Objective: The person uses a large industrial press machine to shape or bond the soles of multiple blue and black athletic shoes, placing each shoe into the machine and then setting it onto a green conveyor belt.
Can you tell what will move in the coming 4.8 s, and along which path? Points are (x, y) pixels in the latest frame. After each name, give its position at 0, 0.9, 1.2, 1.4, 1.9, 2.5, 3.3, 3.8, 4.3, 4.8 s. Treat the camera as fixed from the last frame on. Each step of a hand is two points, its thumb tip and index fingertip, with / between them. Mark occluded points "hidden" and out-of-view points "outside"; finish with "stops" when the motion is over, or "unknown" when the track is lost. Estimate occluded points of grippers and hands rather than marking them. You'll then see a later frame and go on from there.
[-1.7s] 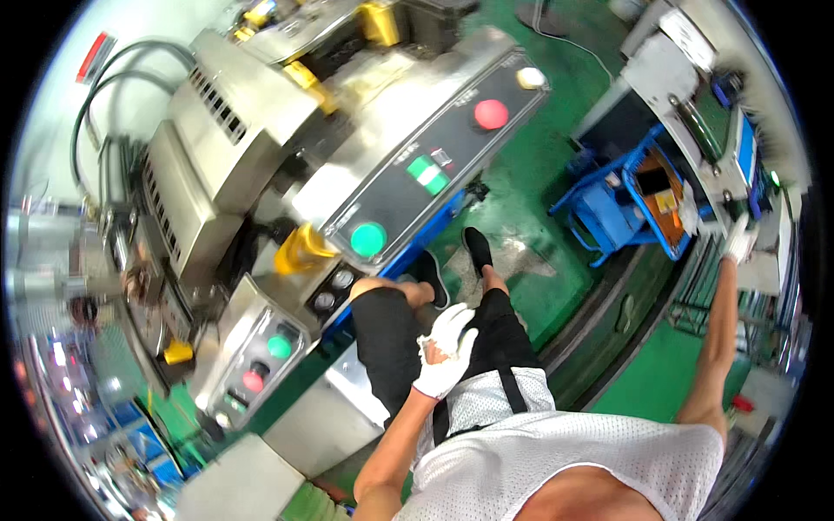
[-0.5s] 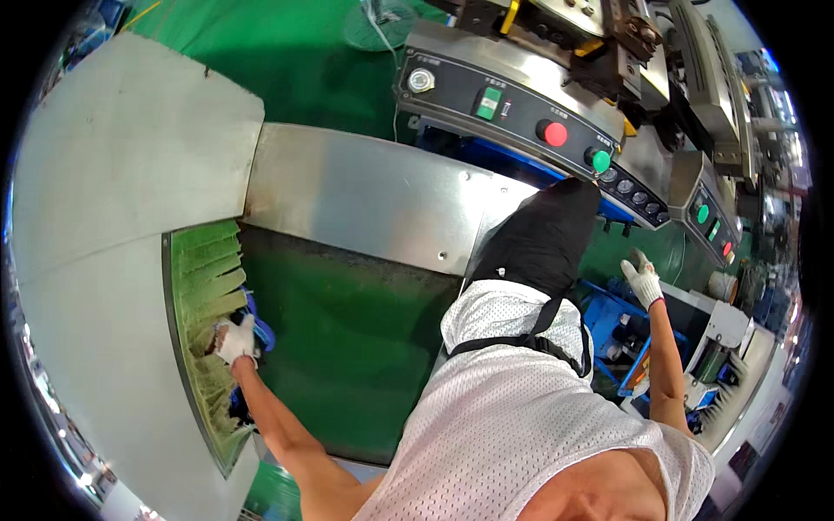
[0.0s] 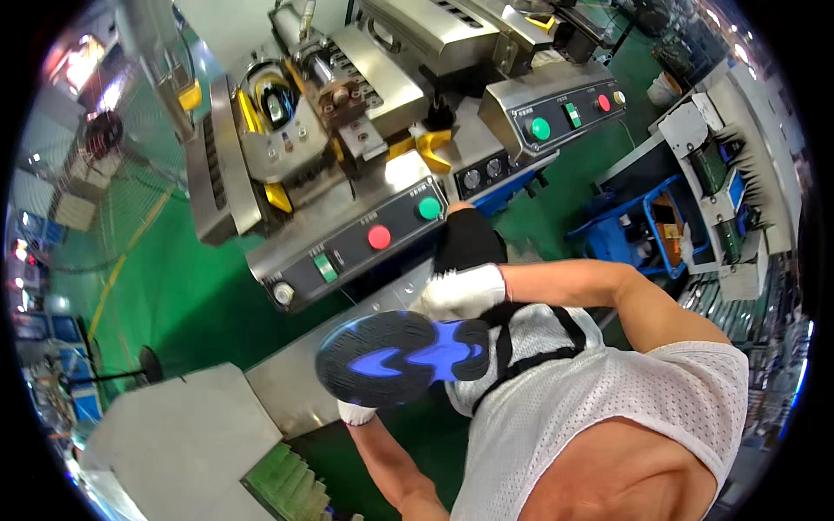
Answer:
blue and black athletic shoe: (401, 357) (493, 188) (454, 160) (343, 100) (268, 100) (251, 113) hidden hidden hidden hidden
blue and black athletic shoe: (275, 102) (267, 117) (227, 176) (270, 335) (308, 388) (315, 388) (533, 234) (753, 216) (747, 220) (749, 221)
left hand: (380, 340)/(358, 309) (256, 95)/(234, 97) (205, 206)/(175, 200) (267, 364)/(242, 362) (329, 402)/(307, 405) (328, 400)/(303, 404) (486, 250)/(456, 235) (642, 278)/(669, 247) (530, 273)/(526, 245) (396, 343)/(374, 335)
right hand: (426, 314)/(404, 331) (526, 225)/(496, 201) (479, 191)/(464, 173) (380, 122)/(372, 103) (277, 105)/(285, 91) (287, 187)/(279, 135) (511, 306)/(508, 244) (717, 229)/(734, 244) (731, 233)/(734, 249) (570, 247)/(573, 224)

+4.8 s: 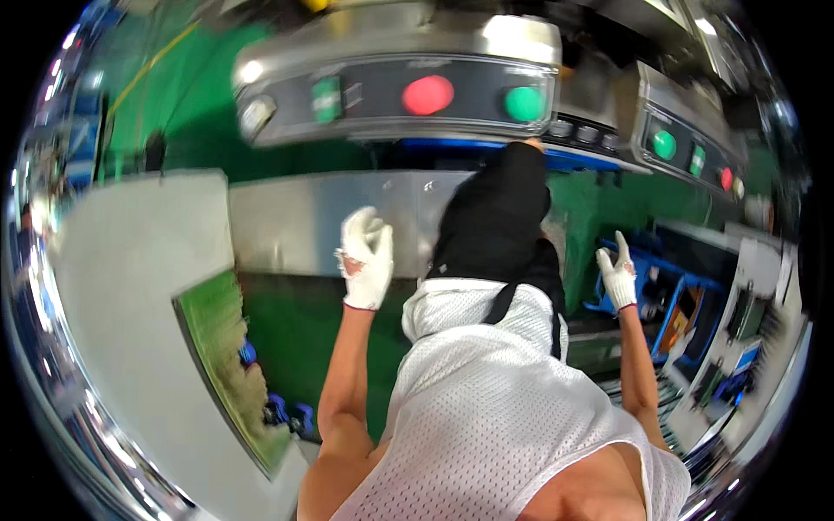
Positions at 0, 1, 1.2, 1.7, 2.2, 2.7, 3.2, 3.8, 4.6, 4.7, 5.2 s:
blue and black athletic shoe: (300, 418) (297, 376) (303, 348) (463, 290) (691, 270) (681, 230) (685, 234) (670, 7) (686, 16) (686, 16) hidden
blue and black athletic shoe: hidden hidden hidden hidden (749, 81) outside (746, 82) (558, 194) (578, 222) (580, 227) (741, 355)
left hand: (385, 231)/(368, 210) (295, 380)/(294, 382) (311, 345)/(301, 341) (392, 252)/(382, 254) (697, 108)/(717, 85) outside (727, 33)/(724, 20) (503, 241)/(519, 234) (512, 227)/(523, 222) (514, 225)/(525, 221) (692, 302)/(709, 307)
right hand: (601, 254)/(617, 236) (609, 215)/(617, 189) (586, 209)/(592, 179) (424, 301)/(419, 244) (635, 277)/(615, 262) (643, 260)/(626, 261) (654, 253)/(646, 259) (670, 4)/(681, 15) (563, 141)/(596, 97) (570, 141)/(607, 101) (651, 304)/(700, 305)

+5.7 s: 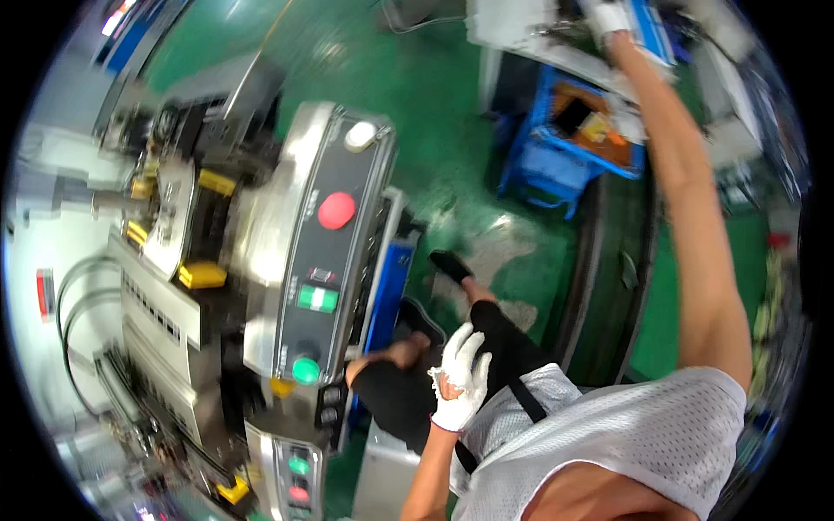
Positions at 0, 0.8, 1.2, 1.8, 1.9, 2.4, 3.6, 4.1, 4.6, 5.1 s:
blue and black athletic shoe: hidden hidden hidden hidden (187, 428) (187, 428) outside (394, 516) stops
blue and black athletic shoe: (593, 10) hidden hidden hidden outside stops
blue and black athletic shoe: hidden outside outside outside outside outside outside (188, 430) (193, 432) (184, 440)
left hand: (481, 361)/(474, 341) (419, 460)/(404, 454) outside outside outside (224, 492)/(203, 485) outside (408, 518)/outside (400, 518)/outside outside
right hand: (560, 18)/(566, 2) (502, 252)/(505, 259) (479, 225)/(486, 227) (382, 398)/(383, 386) (378, 445)/(378, 433) (341, 489)/(320, 464) (244, 514)/(231, 484) (178, 418)/(174, 407) (184, 431)/(182, 418) (353, 439)/(316, 435)

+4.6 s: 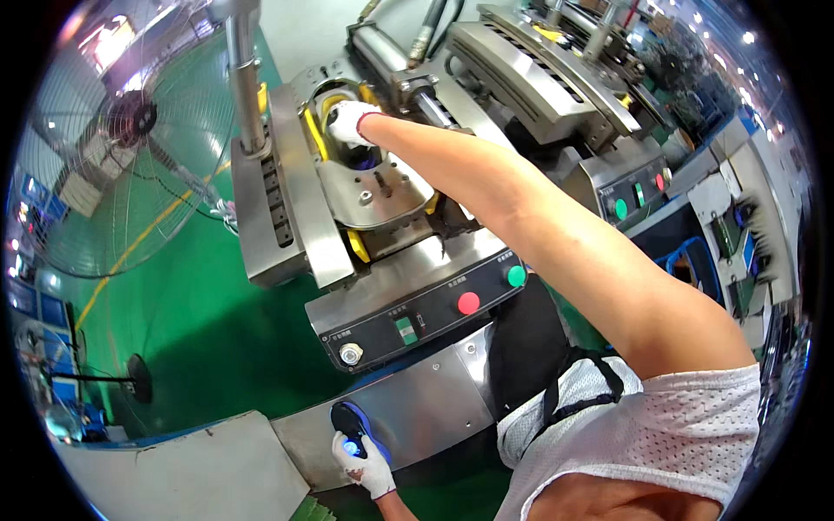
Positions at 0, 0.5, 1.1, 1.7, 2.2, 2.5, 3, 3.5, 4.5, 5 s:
blue and black athletic shoe: (354, 432) (364, 431) (642, 277) (740, 234) (742, 217) stops
blue and black athletic shoe: hidden hidden hidden hidden hidden hidden hidden hidden (651, 108) (532, 82)
blue and black athletic shoe: (353, 141) (379, 125) hidden hidden hidden hidden hidden hidden hidden hidden
blue and black athletic shoe: hidden hidden hidden hidden hidden outside outside outside (638, 289) (639, 275)
left hand: (363, 440)/(339, 437) (356, 438)/(336, 431) (636, 288)/(625, 264) (616, 336)/(618, 313) (567, 335)/(563, 319) (460, 413)/(449, 405) outside outside (637, 187)/(640, 154) (533, 70)/(527, 57)
right hand: (333, 130)/(339, 127) (500, 309)/(491, 272) (601, 337)/(624, 288) (725, 213)/(726, 227) (681, 263)/(688, 259) (599, 310)/(602, 291) (596, 281)/(592, 258) (586, 283)/(582, 262) (643, 298)/(624, 294) (648, 292)/(628, 293)

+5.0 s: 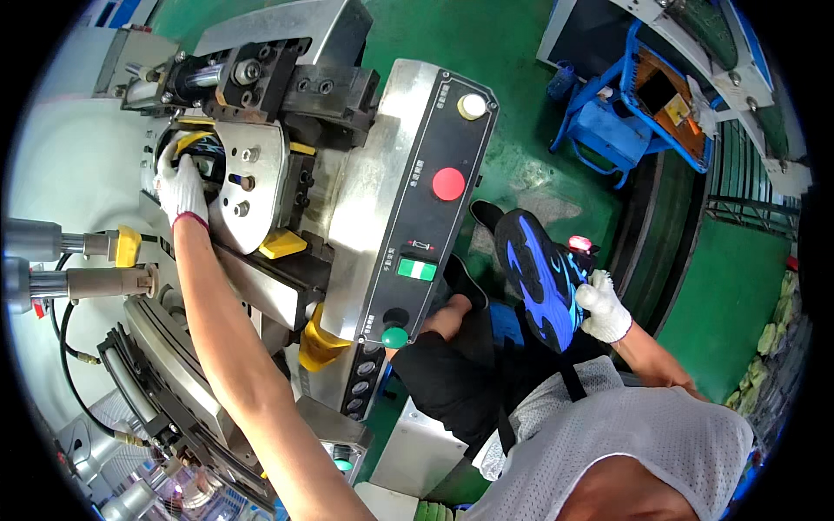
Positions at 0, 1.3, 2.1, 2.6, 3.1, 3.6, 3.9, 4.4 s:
blue and black athletic shoe: (199, 159) (392, 438) (429, 453) (691, 493) hidden hidden hidden hidden
blue and black athletic shoe: (542, 277) (202, 137) (173, 210) hidden hidden hidden hidden hidden
blue and black athletic shoe: hidden hidden hidden hidden hidden hidden outside (480, 506)
left hand: (181, 154)/(168, 143) (439, 431)/(434, 427) (430, 416)/(428, 410) (642, 395)/(661, 398) (571, 362)/(580, 349) (509, 379)/(506, 367) (452, 427)/(445, 419) (473, 504)/(472, 510)
right hand: (574, 289)/(553, 272) (203, 159)/(212, 131) (385, 350)/(349, 309) (596, 403)/(671, 352) unknown

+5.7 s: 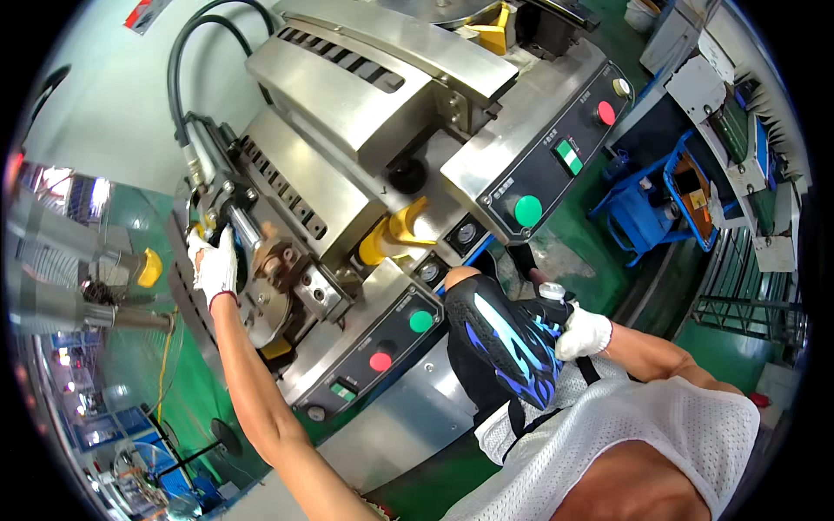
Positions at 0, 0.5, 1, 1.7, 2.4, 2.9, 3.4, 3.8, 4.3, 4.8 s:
blue and black athletic shoe: (208, 234) (188, 279) (365, 458) (374, 455) (380, 453) (450, 392) (737, 175) (724, 125) hidden hidden
blue and black athletic shoe: (511, 345) (483, 323) (255, 359) (236, 215) (212, 277) hidden hidden hidden hidden hidden
left hand: (221, 237)/(191, 236) (170, 295)/(142, 295) (364, 464)/(339, 470) (387, 458)/(368, 462) (378, 456)/(363, 460) (440, 407)/(418, 394) (716, 282)/(733, 219) (582, 325)/(573, 295) (506, 351)/(491, 336) outside
right hand: (550, 358)/(508, 315) (521, 343)/(505, 292) (279, 336)/(276, 305) (226, 222)/(228, 206) (399, 377)/(359, 351) (509, 386)/(493, 330) (713, 200)/(746, 193) (719, 106)/(724, 110) (630, 213)/(636, 197) (558, 250)/(549, 219)

